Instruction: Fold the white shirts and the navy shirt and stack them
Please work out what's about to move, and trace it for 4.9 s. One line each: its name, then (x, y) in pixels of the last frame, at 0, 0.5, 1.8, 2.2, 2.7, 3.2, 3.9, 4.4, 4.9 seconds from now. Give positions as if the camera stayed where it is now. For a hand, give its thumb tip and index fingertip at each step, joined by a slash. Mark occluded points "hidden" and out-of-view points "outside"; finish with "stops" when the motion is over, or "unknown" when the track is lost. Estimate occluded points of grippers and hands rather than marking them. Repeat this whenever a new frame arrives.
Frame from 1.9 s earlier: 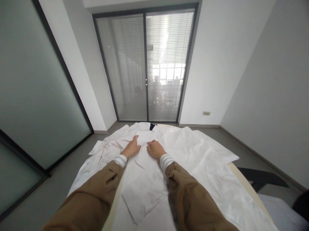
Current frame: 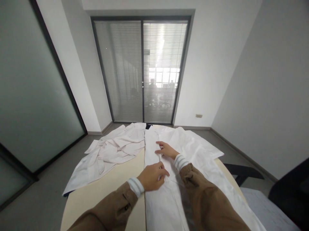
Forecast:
left hand: (164, 176)/(168, 176) (174, 224)/(176, 221) outside (193, 230)/(189, 223) (178, 200)/(176, 182) (158, 160)/(159, 155) (148, 139)/(147, 135) unknown
right hand: (156, 152)/(155, 143) (159, 157)/(156, 147) (163, 152)/(159, 151) stops

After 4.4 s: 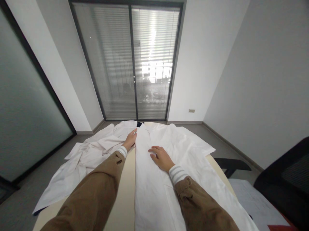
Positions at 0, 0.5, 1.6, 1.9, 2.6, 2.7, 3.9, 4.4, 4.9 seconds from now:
white shirt: (160, 176) (160, 174) (163, 181) (162, 178) (168, 183) (168, 182) (163, 181) stops
right hand: (152, 155)/(148, 151) (152, 155)/(148, 152) (153, 152)/(150, 153) (153, 152)/(150, 152) (183, 136)/(183, 133) (187, 137)/(190, 138) (159, 155)/(157, 148) (158, 154)/(161, 154) (158, 157)/(159, 154)

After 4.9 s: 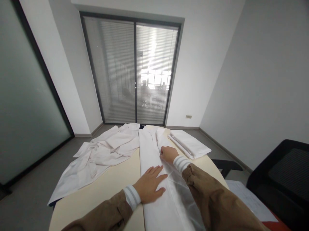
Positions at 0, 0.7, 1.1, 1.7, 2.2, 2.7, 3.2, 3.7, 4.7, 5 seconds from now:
white shirt: (168, 173) (165, 179) (158, 183) (161, 174) (158, 175) (158, 175) (156, 175) stops
left hand: (163, 191)/(168, 176) (158, 192)/(165, 177) (154, 181)/(156, 176) (162, 186)/(163, 186) (174, 225)/(178, 220) outside outside outside outside outside
right hand: (162, 154)/(163, 153) (164, 169)/(167, 169) (170, 186)/(159, 176) (166, 164)/(161, 158) (165, 163)/(161, 160) (164, 158)/(159, 155) (158, 150)/(157, 149) (157, 154)/(156, 149) (160, 160)/(157, 151) unknown

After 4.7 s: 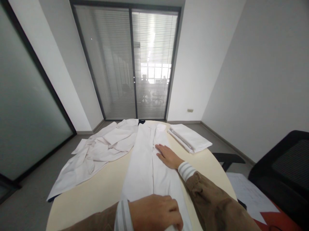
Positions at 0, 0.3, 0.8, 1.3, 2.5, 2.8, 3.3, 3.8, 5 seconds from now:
white shirt: (153, 172) (153, 172) (153, 172) (154, 171) (154, 171) (156, 178) (155, 176) (156, 169) (156, 168)
left hand: outside/(179, 228) outside outside (176, 228)/(187, 216) (175, 211)/(187, 208) (157, 170)/(161, 159) (154, 164)/(158, 153) (154, 163)/(157, 153) (154, 162)/(154, 149)

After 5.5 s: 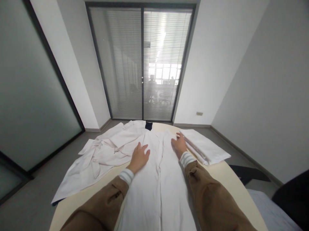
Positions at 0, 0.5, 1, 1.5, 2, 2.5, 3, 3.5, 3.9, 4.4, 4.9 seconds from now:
white shirt: (158, 180) (159, 179) (161, 191) (161, 206) (167, 195) (171, 193) (173, 208) (170, 199) (169, 188) (172, 196) (168, 188)
left hand: (150, 151)/(148, 146) (146, 145)/(148, 142) (148, 156)/(149, 149) (145, 172)/(148, 163) (149, 156)/(153, 152) (150, 150)/(150, 144) (151, 179)/(146, 163) (154, 177)/(147, 166) (157, 159)/(151, 151) (154, 174)/(154, 162) (155, 173)/(151, 161)

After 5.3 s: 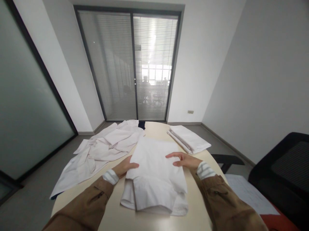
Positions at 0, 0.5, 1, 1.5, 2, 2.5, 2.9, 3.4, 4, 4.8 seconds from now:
white shirt: (155, 173) (157, 176) (158, 178) (157, 181) (155, 178) (156, 179) (157, 179) (157, 179) (159, 180) (159, 180)
left hand: (140, 164)/(143, 157) (139, 175)/(140, 176) (139, 167)/(131, 175) (139, 172)/(138, 175) (138, 145)/(137, 148) (138, 144)/(140, 148) (138, 147)/(139, 146) (137, 144)/(136, 142) (139, 148)/(140, 145) (139, 143)/(139, 144)
right hand: (173, 163)/(166, 157) (174, 161)/(167, 152) (173, 154)/(170, 146) (171, 157)/(169, 148) (170, 152)/(169, 145) (172, 153)/(168, 145) (175, 147)/(170, 145) (171, 150)/(169, 145) (172, 145)/(169, 144) (172, 148)/(172, 146)

